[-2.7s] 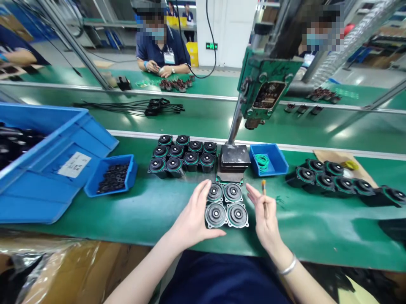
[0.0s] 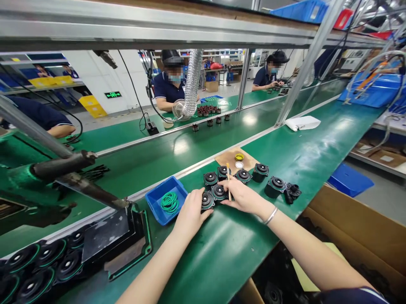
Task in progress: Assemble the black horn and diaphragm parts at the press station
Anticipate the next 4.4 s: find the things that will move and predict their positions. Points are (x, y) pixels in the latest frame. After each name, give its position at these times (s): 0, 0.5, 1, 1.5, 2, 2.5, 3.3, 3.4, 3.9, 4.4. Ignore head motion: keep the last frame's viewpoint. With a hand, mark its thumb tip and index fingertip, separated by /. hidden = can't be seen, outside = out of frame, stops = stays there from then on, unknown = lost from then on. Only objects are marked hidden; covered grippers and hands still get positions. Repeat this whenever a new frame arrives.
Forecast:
thin wooden brush: (229, 182) (224, 213) (215, 206) (200, 195) (200, 207) (225, 160) (197, 220) (199, 228) (171, 248) (134, 267)
black horn housing: (206, 200) (196, 244) (181, 262) (177, 296) hidden hidden (170, 289) (163, 293) outside outside
black horn housing: (219, 192) (214, 227) (197, 252) (194, 282) (194, 278) (195, 274) (193, 276) (194, 280) (166, 297) outside
black horn housing: (211, 178) (211, 178) (211, 178) (196, 208) (189, 228) (174, 246) (167, 254) (162, 255) (140, 273) outside
black horn housing: (223, 171) (223, 171) (223, 171) (223, 171) (223, 171) (224, 173) (184, 242) (183, 243) (160, 261) (127, 299)
left hand: (209, 210)/(207, 190) (201, 255)/(198, 233) (201, 271)/(194, 240) outside/(191, 267) (194, 298)/(188, 264) (192, 290)/(191, 261) (191, 300)/(177, 250) outside/(164, 246) outside/(136, 264) outside
right hand: (222, 203)/(221, 194) (220, 240)/(219, 231) (211, 228)/(207, 219) (200, 222)/(196, 207) (203, 230)/(198, 223) (219, 175)/(220, 171) (184, 244)/(191, 239) (187, 246)/(194, 241) (160, 259)/(166, 258) (138, 277)/(130, 266)

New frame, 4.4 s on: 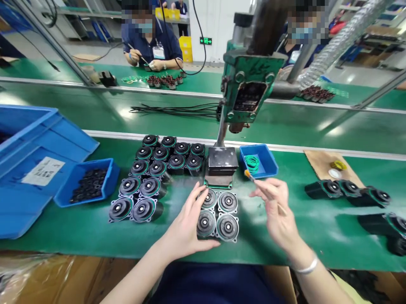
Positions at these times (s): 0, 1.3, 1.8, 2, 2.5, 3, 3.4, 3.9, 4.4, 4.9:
thin wooden brush: (261, 190) (207, 179) (212, 194) (202, 192) (210, 208) (238, 186) (232, 181) (247, 197) (235, 198) (232, 214)
left hand: (216, 241)/(209, 191) (207, 213)/(204, 181) (204, 212)/(206, 183) (205, 211)/(207, 186) (206, 211)/(208, 187) (200, 210)/(204, 180) (226, 215)/(230, 178) (221, 209)/(229, 177) stops
right hand: (268, 198)/(254, 187) (206, 183)/(207, 185) (207, 199)/(209, 194) (200, 198)/(199, 196) (216, 214)/(210, 216) (236, 190)/(236, 190) (229, 188)/(229, 187) (245, 200)/(244, 199) (230, 204)/(232, 202) (242, 229)/(238, 233)

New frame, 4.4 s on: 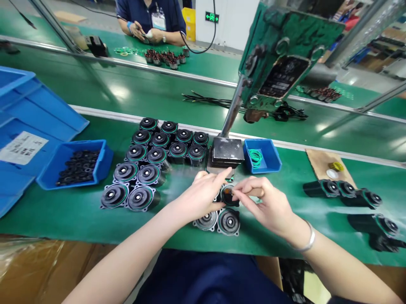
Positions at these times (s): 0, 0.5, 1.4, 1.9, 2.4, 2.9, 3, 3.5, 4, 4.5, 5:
thin wooden brush: (242, 193) (237, 208) (203, 199) (219, 229) (199, 230) (217, 221) (239, 220) (227, 211) (238, 202) (244, 239) (283, 234)
left hand: (222, 203)/(234, 170) (225, 203)/(233, 170) (208, 228)/(193, 192) (204, 229)/(195, 196) (206, 229)/(195, 195) (206, 228)/(194, 196) (208, 230)/(194, 198) (227, 231)/(222, 196) (224, 230)/(222, 191) (223, 228)/(225, 193) (223, 232)/(218, 193)
right hand: (236, 198)/(239, 196) (248, 224)/(242, 228) (201, 200)/(203, 196) (215, 232)/(217, 231) (201, 238)/(192, 239) (227, 249)/(221, 251) (238, 228)/(233, 231) (226, 218)/(226, 220) (236, 209)/(236, 205) (236, 243)/(243, 239) (258, 223)/(261, 227)

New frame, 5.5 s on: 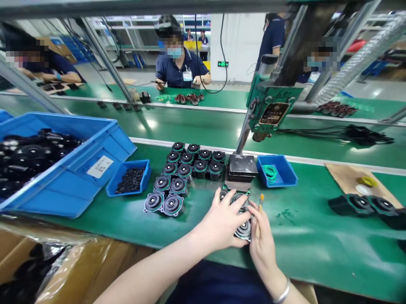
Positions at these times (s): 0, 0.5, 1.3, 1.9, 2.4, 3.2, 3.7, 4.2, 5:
thin wooden brush: (259, 215) (262, 209) outside outside outside outside (350, 223) (296, 214) (282, 185)
black horn housing: (243, 227) (209, 196) hidden hidden hidden hidden (212, 194) stops
black horn housing: (224, 196) hidden hidden hidden hidden hidden hidden (197, 177) (197, 177)
black horn housing: (240, 202) (214, 179) hidden hidden hidden hidden (213, 177) stops
black horn housing: (355, 203) (355, 203) (360, 200) (351, 199) (361, 199) (327, 214) (304, 224) (249, 220) (247, 220)
black horn housing: (382, 206) (382, 206) (382, 206) (382, 206) (382, 206) hidden hidden hidden (249, 198)
black horn housing: outside outside outside outside outside (393, 213) (317, 206) (265, 202) (267, 197)
black horn housing: outside outside outside (394, 231) (381, 226) (390, 224) (328, 228) (271, 225) (269, 223)
left hand: (247, 242)/(250, 211) (210, 201)/(220, 189) (358, 222)/(375, 201) (351, 212)/(365, 192) (367, 239)/(383, 200) (394, 235)/(396, 201) (314, 237)/(329, 204) (260, 236)/(269, 195) (253, 237)/(255, 187)
right hand: (252, 219)/(246, 207) (256, 216)/(251, 204) outside (403, 237)/outside outside outside (342, 219)/(336, 219) (279, 213)/(285, 213) (268, 203)/(277, 198)

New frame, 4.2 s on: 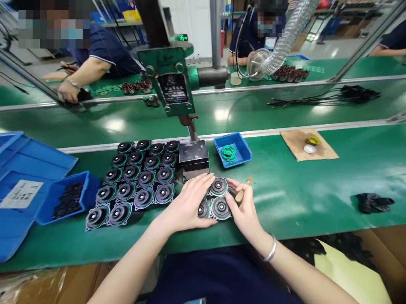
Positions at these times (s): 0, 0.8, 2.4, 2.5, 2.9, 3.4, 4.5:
thin wooden brush: (243, 191) (230, 166) (329, 140) (328, 139) (332, 148) (345, 145) (277, 209)
black horn housing: hidden (201, 188) (192, 182) (192, 183) stops
black horn housing: (219, 186) (221, 181) (211, 183) stops
black horn housing: (221, 208) (219, 206) (220, 203) (220, 202) (224, 207) (249, 215) (254, 214)
left hand: (214, 220)/(216, 179) (209, 223)/(202, 175) (217, 206)/(219, 196) (218, 206)/(219, 196) (232, 220)/(222, 200) (246, 226)/(249, 206) (257, 230)/(247, 191)
right hand: (227, 194)/(235, 192) (219, 187)/(227, 179) (329, 134)/(333, 137) (326, 135)/(330, 139) (339, 138)/(340, 142) (355, 138)/(361, 140) (276, 212)/(275, 210)

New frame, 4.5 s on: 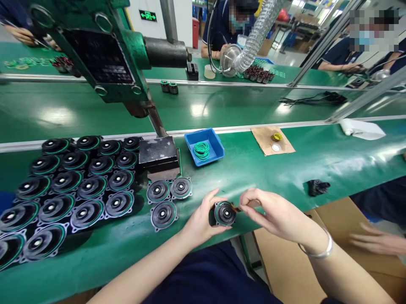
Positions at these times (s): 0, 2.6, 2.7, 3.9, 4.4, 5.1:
thin wooden brush: (246, 207) hidden (236, 205) (165, 202) (179, 203) (164, 240)
black horn housing: (164, 215) (164, 215) (164, 215) (174, 221) (174, 222) (172, 225)
black horn housing: (225, 214) outside outside outside stops
left hand: (229, 228)/(219, 190) (12, 299)/(1, 268) outside (181, 238)/(166, 199) (182, 237)/(168, 201) (183, 235)/(170, 205)

